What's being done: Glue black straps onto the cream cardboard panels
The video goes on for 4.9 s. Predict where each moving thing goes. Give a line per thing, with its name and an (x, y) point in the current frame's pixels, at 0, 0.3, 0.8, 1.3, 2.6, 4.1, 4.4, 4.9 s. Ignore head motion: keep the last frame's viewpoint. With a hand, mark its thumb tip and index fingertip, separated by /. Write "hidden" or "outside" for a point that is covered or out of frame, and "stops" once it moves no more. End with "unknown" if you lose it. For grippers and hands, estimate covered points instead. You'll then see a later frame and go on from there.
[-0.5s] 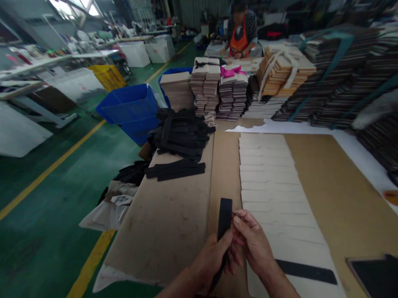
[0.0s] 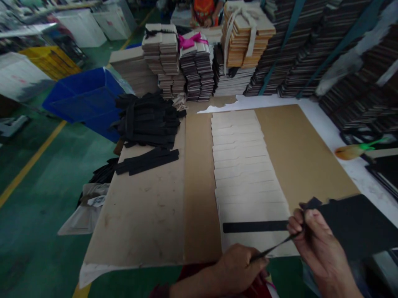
black strap: (280, 243) (310, 236) (254, 222) (257, 221) (260, 213) (250, 210) stops
left hand: (268, 259)/(268, 277) (233, 245)/(235, 232) (228, 245)/(232, 236) (227, 246)/(226, 224) (225, 240)/(223, 215) (230, 222)/(225, 214) (229, 219)/(225, 215) (226, 218)/(225, 219)
right hand: (304, 212)/(307, 217) (294, 214)/(294, 215) (240, 214)/(238, 218) (233, 213)/(233, 215) (293, 218)/(290, 215) (261, 209)/(278, 206) (255, 206)/(277, 205) (271, 204)/(280, 205)

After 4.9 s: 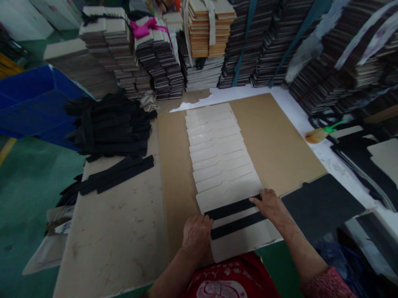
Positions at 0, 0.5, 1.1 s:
left hand: (209, 222)/(209, 223) (213, 230)/(214, 217) (203, 232)/(205, 229)
right hand: (252, 198)/(261, 197) (253, 197)/(259, 198) (269, 208)/(267, 205)

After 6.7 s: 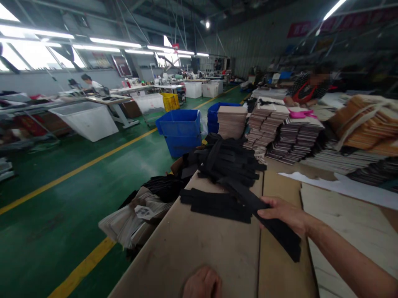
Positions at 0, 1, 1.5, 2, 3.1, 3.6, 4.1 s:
bunch of black straps: (264, 213) hidden hidden hidden outside outside hidden

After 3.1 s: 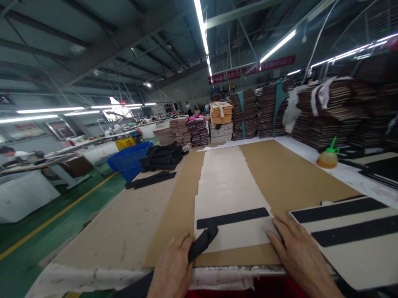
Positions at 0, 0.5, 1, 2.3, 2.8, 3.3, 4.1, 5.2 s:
bunch of black straps: (190, 253) (182, 275) (191, 259) (206, 264) (206, 284) (143, 282) (179, 258) (181, 260)
black strap: hidden hidden hidden (223, 269) (256, 242) (287, 216) (214, 221) (217, 224)
cream cardboard panel with black strap and black back: (234, 226) (231, 252) (230, 248) stops
left hand: (183, 261)/(193, 237) (171, 290)/(183, 264) (190, 255)/(210, 273) outside/(231, 287) outside (141, 286)/(164, 262) (187, 259)/(194, 241) (187, 268)/(193, 247)

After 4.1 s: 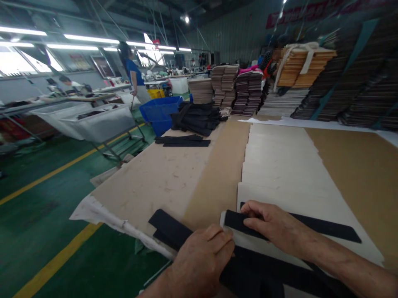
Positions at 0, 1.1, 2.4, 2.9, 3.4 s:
bunch of black straps: (215, 257) (214, 256) hidden hidden (207, 243)
black strap: (280, 240) (277, 239) (273, 233) (267, 232) (272, 231)
right hand: (247, 221)/(242, 225) (243, 223)/(238, 225) (352, 248)/(353, 243) (341, 244)/(344, 244) (362, 262)/(330, 247)

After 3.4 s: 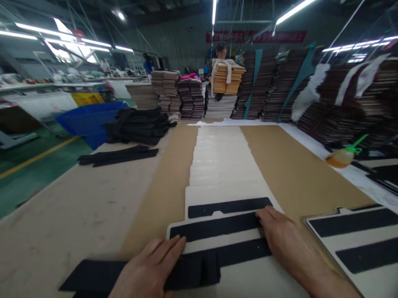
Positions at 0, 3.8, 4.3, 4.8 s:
bunch of black straps: (149, 275) hidden hidden (271, 253)
cream cardboard panel with black strap and black back: (227, 259) (386, 258) outside outside
right hand: (274, 225)/(257, 222) outside outside outside

